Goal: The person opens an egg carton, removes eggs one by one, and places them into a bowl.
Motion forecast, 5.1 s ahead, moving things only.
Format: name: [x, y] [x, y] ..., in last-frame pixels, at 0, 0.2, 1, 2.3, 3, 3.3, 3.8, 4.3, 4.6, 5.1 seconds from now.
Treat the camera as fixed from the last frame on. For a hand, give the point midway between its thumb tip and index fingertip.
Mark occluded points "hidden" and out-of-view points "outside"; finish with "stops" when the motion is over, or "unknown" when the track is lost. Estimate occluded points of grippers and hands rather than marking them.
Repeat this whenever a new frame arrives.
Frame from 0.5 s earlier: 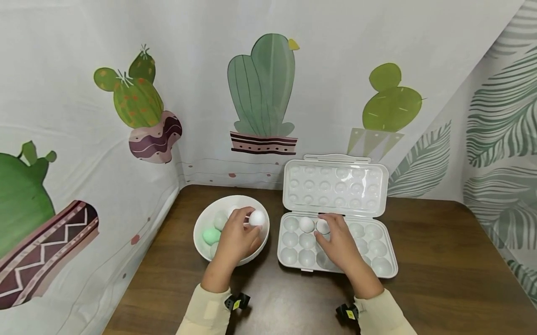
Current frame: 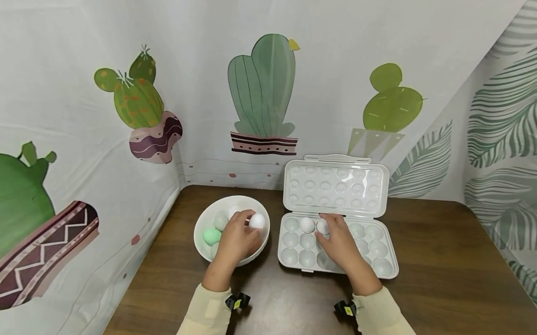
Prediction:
white egg: [323, 226] [323, 226] [323, 226] [323, 227] [323, 224] [320, 223] [312, 226] [302, 233] [300, 235] [297, 237]
left hand: [251, 221] [251, 222] [252, 225] [254, 224] [253, 217] [259, 218] [273, 224] [285, 231] [289, 235] [290, 236]
right hand: [312, 222] [313, 223] [318, 224] [317, 225] [317, 222] [313, 222] [305, 225] [296, 232] [293, 233] [291, 235]

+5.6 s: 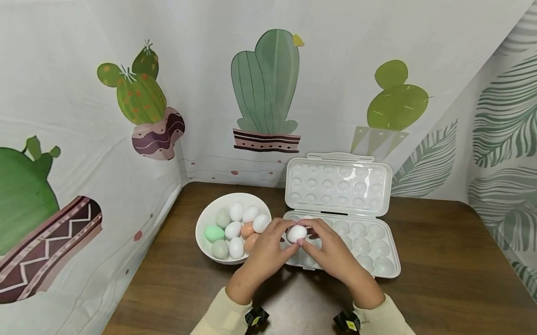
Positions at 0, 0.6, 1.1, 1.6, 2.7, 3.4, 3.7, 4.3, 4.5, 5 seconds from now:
white egg: [296, 234] [283, 224] [271, 217] [256, 211] [241, 213] [242, 217] stops
left hand: [292, 233] [280, 224] [267, 216] [253, 210] [237, 212] [237, 216] [237, 217] [238, 217] [238, 216] [243, 211]
right hand: [291, 231] [295, 228] [300, 225] [304, 223] [300, 219] stops

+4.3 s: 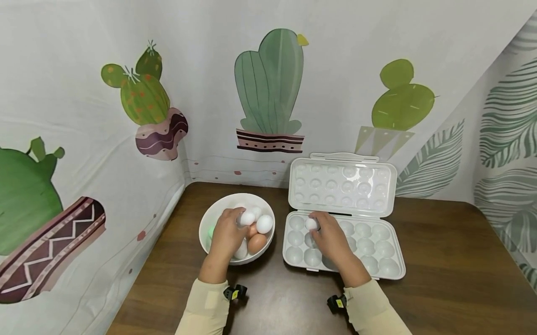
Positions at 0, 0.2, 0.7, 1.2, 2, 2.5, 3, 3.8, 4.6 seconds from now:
white egg: [312, 223] [312, 224] [311, 222] [306, 220] [297, 229] [295, 229] [284, 226] [263, 219] [250, 228]
left hand: [241, 218] [241, 217] [246, 212] [266, 216] [292, 229] [290, 229] [280, 226] [258, 218] [245, 228]
right hand: [304, 222] [305, 222] [304, 220] [299, 221] [289, 227] [287, 226] [292, 222] [296, 220] [297, 220]

